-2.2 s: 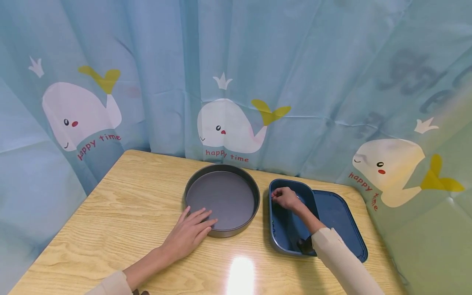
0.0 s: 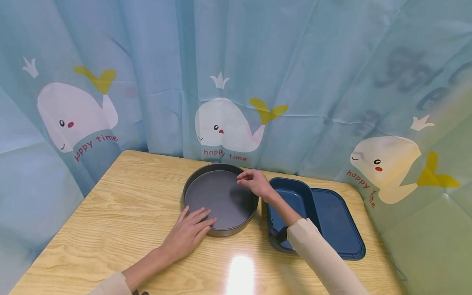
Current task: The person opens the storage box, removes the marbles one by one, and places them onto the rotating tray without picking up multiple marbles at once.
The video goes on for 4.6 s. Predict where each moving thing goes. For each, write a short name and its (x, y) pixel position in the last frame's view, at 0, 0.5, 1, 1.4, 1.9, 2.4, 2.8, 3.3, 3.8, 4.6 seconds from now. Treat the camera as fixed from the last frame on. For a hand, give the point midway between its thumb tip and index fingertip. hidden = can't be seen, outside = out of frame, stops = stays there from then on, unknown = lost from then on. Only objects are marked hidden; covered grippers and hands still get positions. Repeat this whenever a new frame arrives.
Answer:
dark glass marble: (237, 181) (229, 189) (227, 194) (226, 193) (225, 193) (224, 192) (224, 192) (224, 192) (208, 201) (208, 201)
right hand: (237, 181) (230, 190) (228, 194) (227, 194) (228, 193) (228, 192) (228, 192) (228, 192) (230, 186) (254, 182)

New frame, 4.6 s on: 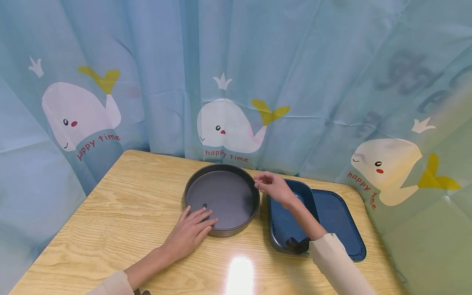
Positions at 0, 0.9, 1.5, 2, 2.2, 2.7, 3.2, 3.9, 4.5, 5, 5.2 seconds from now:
yellow-green glass marble: hidden hidden hidden hidden (273, 217) (274, 216) (277, 211) (281, 196) (261, 191) (243, 191) (237, 192)
right hand: (255, 183) (275, 206) (273, 216) (272, 219) (272, 219) (273, 218) (278, 213) (280, 196) (260, 192) (242, 192) (236, 192)

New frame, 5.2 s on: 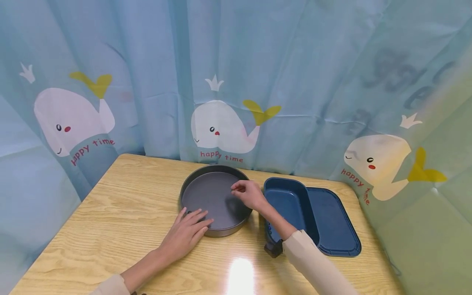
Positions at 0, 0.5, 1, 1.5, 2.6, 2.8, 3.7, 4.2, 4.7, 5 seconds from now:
yellow-green glass marble: (232, 192) (227, 195) (226, 197) (225, 196) (225, 197) (225, 197) (189, 209) stops
right hand: (231, 192) (226, 195) (226, 197) (225, 197) (225, 197) (225, 197) (225, 198) (229, 193) (241, 189) (251, 190)

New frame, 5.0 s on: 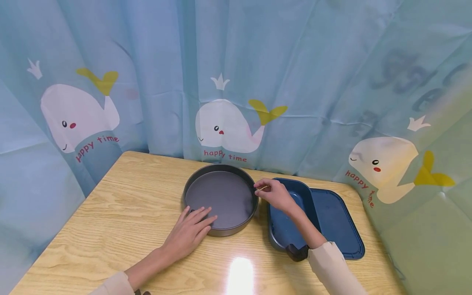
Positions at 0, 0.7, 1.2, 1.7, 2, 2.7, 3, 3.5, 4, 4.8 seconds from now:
dark glass marble: hidden hidden hidden hidden hidden (272, 221) (273, 219) (280, 204) (266, 194) (239, 190)
right hand: (255, 190) (272, 203) (274, 217) (273, 223) (272, 223) (272, 224) (273, 222) (279, 206) (264, 195) (237, 191)

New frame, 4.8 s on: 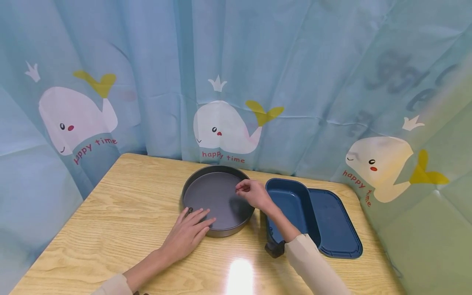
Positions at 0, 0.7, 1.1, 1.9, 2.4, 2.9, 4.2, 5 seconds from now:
dark glass marble: (237, 191) (230, 193) (227, 191) (226, 192) (225, 194) (208, 202) stops
right hand: (236, 192) (228, 196) (227, 196) (225, 196) (225, 195) (232, 186) (270, 211) (270, 225)

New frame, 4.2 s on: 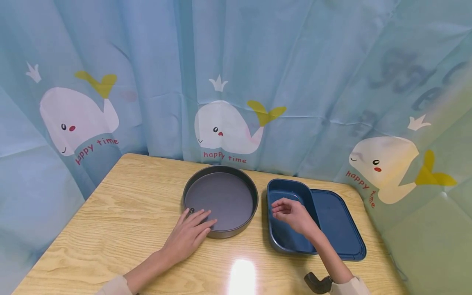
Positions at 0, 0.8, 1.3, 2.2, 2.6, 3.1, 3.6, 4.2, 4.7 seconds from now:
blue glass marble: hidden hidden (274, 230) (274, 224) (279, 212) (261, 200) (245, 195) (231, 197) (226, 199)
right hand: (272, 212) (272, 227) (273, 231) (275, 226) (277, 214) (259, 203) (244, 197) (230, 198) (226, 200)

